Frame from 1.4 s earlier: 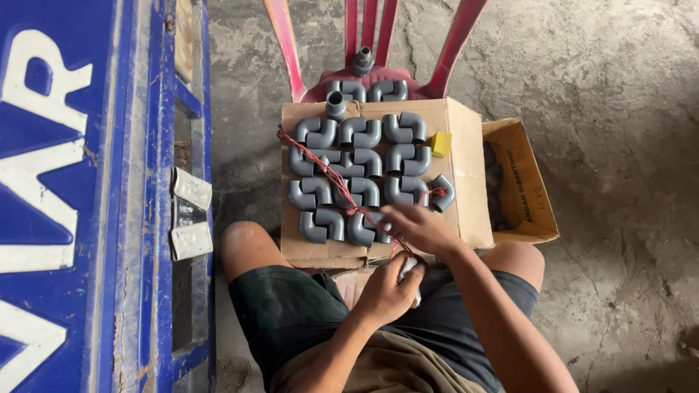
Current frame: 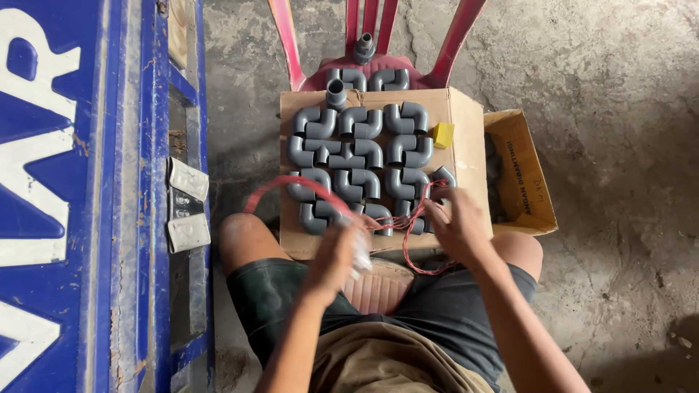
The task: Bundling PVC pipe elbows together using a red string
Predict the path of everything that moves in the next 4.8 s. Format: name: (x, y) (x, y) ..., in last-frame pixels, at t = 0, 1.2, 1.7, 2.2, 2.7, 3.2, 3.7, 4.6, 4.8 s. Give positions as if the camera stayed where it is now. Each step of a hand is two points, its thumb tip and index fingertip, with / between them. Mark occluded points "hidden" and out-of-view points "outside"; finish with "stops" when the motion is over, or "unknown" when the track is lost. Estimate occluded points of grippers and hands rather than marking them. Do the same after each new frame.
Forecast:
red string: (377, 222) (379, 257) (378, 264) (380, 263) (383, 274) (415, 226) (371, 279) (371, 214) (457, 231)
crumpled white cloth: (358, 253) (328, 273) (321, 267) (327, 269) (357, 259) (353, 268) (421, 208) (441, 203) (437, 207)
gray PVC elbow: (417, 180) (417, 180) (418, 178) (426, 174) (357, 217) (349, 223) (366, 233) (398, 211) (396, 216)
left hand: (357, 226)/(375, 228) (329, 243)/(339, 245) (324, 235)/(337, 234) (330, 238)/(341, 236) (362, 228)/(368, 230) (354, 233)/(367, 228) (352, 244)/(351, 262) (394, 213)/(382, 186) (386, 216)/(391, 209)
right hand: (423, 203)/(432, 194) (376, 243)/(372, 239) (415, 186)/(428, 174) (425, 181)/(438, 169) (367, 224)/(375, 217) (361, 282)/(364, 277) (433, 196)/(445, 172) (442, 190)/(423, 197) (434, 197)/(409, 192)

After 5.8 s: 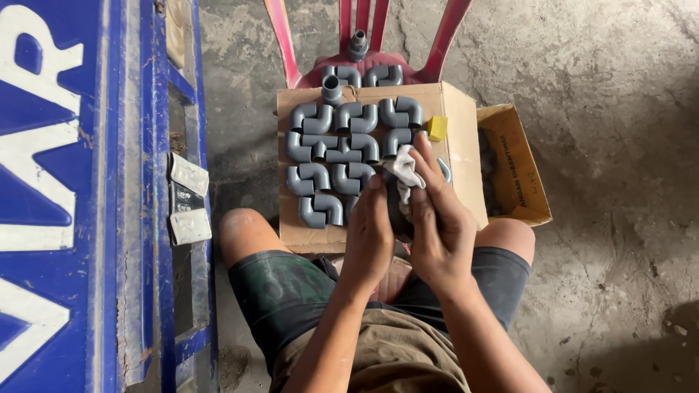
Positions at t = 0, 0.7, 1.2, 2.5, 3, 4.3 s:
red string: hidden (446, 224) hidden (383, 289) (378, 291) (377, 282)
crumpled white cloth: (405, 172) (374, 194) (402, 183) (397, 213) (403, 222) (412, 207)
gray PVC elbow: (395, 207) (392, 209) (389, 209) (382, 233) (382, 217) (390, 228)
left hand: (381, 182)/(403, 174) (356, 190)/(380, 176) (382, 213)/(384, 194) (368, 195)/(390, 226) (376, 211)/(386, 223) (379, 212)/(398, 192)
right hand: (418, 190)/(410, 153) (391, 223)/(383, 176) (411, 204)/(406, 167) (408, 219)/(407, 211) (415, 243)/(404, 221) (430, 230)/(420, 200)

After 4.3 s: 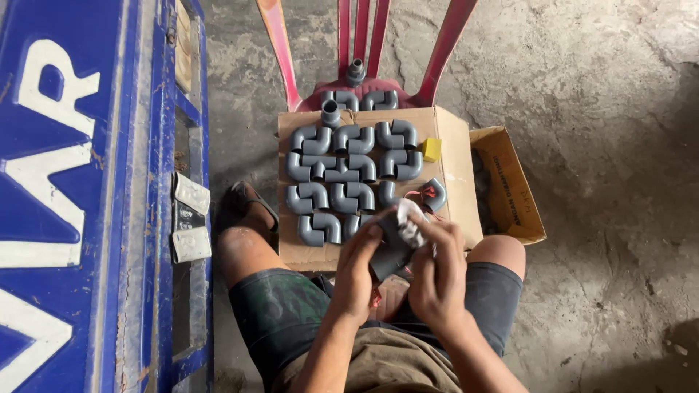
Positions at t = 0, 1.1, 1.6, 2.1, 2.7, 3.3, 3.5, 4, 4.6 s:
red string: (377, 297) (382, 305) (380, 291) (405, 220) (367, 294) (361, 294) (358, 296) (437, 227) (368, 262)
crumpled white cloth: (410, 224) (386, 230) (390, 211) (386, 233) (383, 212) (391, 223) (392, 228) (394, 240) (396, 252)
gray PVC elbow: (389, 245) (378, 250) (371, 221) (369, 230) (364, 240) (370, 235) (373, 239) (375, 238) (338, 215)
left hand: (379, 228)/(396, 210) (373, 219)/(392, 227) (382, 219)/(383, 202) (345, 214)/(372, 219) (341, 210)/(369, 229) (353, 213)/(371, 222) (360, 212)/(378, 239) (359, 215)/(383, 235) (321, 209)/(352, 226)
right hand: (428, 246)/(417, 217) (406, 244)/(398, 224) (404, 226)/(398, 234) (398, 248)/(393, 242) (396, 253)/(386, 226) (403, 248)/(390, 232) (399, 250)/(372, 231) (396, 237)/(378, 223) (408, 262)/(406, 249)

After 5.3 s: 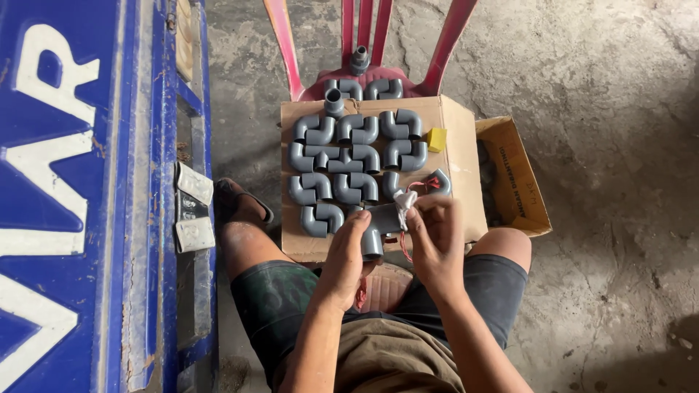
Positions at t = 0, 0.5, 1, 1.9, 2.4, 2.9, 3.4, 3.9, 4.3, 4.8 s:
red string: (402, 242) (381, 242) (393, 235) (365, 283) (365, 284) (371, 288) (370, 286) (373, 254) (374, 250) (400, 224)
crumpled white cloth: (405, 205) (392, 219) (379, 232) (400, 214) (398, 209) (391, 221) (384, 233) (421, 213) (414, 178) (414, 178)
gray PVC elbow: (376, 226) (365, 219) (369, 206) (373, 226) (375, 228) (385, 227) (371, 206) (328, 209) (359, 213) (361, 215)
left hand: (364, 208)/(378, 225) (354, 198)/(364, 210) (349, 199)/(367, 205) (363, 211)/(377, 219) (366, 211)/(385, 218) (374, 209)/(389, 223) (356, 200)/(372, 199) (305, 200)/(318, 203) (339, 201)/(356, 211) (341, 206)/(371, 214)
right hand: (411, 209)/(419, 201) (448, 212)/(401, 200) (383, 240)/(400, 219) (413, 227)/(402, 222) (420, 231)/(400, 217) (441, 224)/(409, 216) (390, 235)/(409, 203) (429, 214)/(431, 218) (412, 202)/(406, 194) (383, 233)/(367, 221)

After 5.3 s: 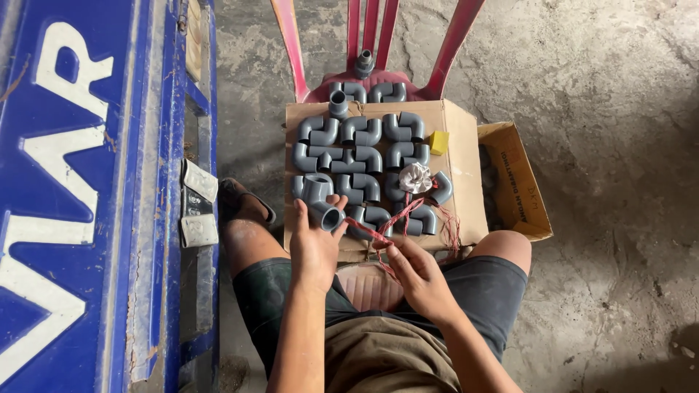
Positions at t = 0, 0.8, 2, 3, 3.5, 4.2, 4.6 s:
red string: (382, 235) (397, 224) (400, 258) (394, 272) (395, 277) (403, 223) (519, 204)
gray PVC elbow: (321, 202) (362, 212) (421, 224) (383, 232) (403, 234) (368, 211) (355, 234)
left hand: (295, 200)/(319, 190) (348, 204)/(361, 201) (412, 256)/(409, 204) (385, 250)/(377, 216) (392, 263)/(396, 214) (370, 220)/(368, 188) (353, 240)/(361, 216)
right hand: (387, 245)/(372, 245) (379, 249)/(374, 254) (425, 244)/(439, 199) (424, 236)/(412, 221) (438, 214)/(438, 215) (395, 222)/(388, 230) (625, 181)/(611, 193)

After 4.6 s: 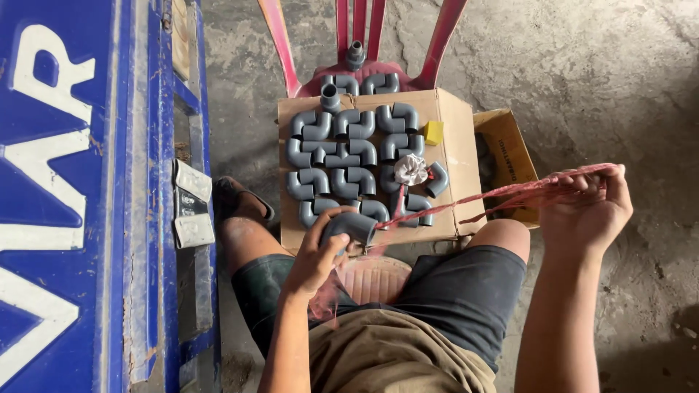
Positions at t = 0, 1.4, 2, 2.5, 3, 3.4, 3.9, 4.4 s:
red string: (513, 191) (456, 178) (454, 174) (565, 144) (558, 145) (515, 133) (441, 194) (452, 199)
gray PVC elbow: (348, 228) (337, 212) (399, 170) (454, 158) (417, 178) (390, 185) (388, 179) (383, 187)
gray PVC elbow: (438, 179) (426, 187) (433, 185) (442, 211) (382, 224) (383, 215) (376, 211) (370, 228)
left hand: (347, 234)/(355, 210) (338, 216)/(344, 194) (399, 175)/(402, 154) (447, 168)/(455, 147) (383, 181)/(394, 169) (382, 180)/(374, 182) (368, 177)/(364, 176) (351, 192)/(350, 178)
right hand: (619, 164)/(605, 177) (526, 143)/(521, 164) (492, 147)/(479, 159) outside/(695, 126) outside/(696, 106) (656, 68)/(644, 116) (445, 170)/(442, 134) (403, 202)/(400, 203)

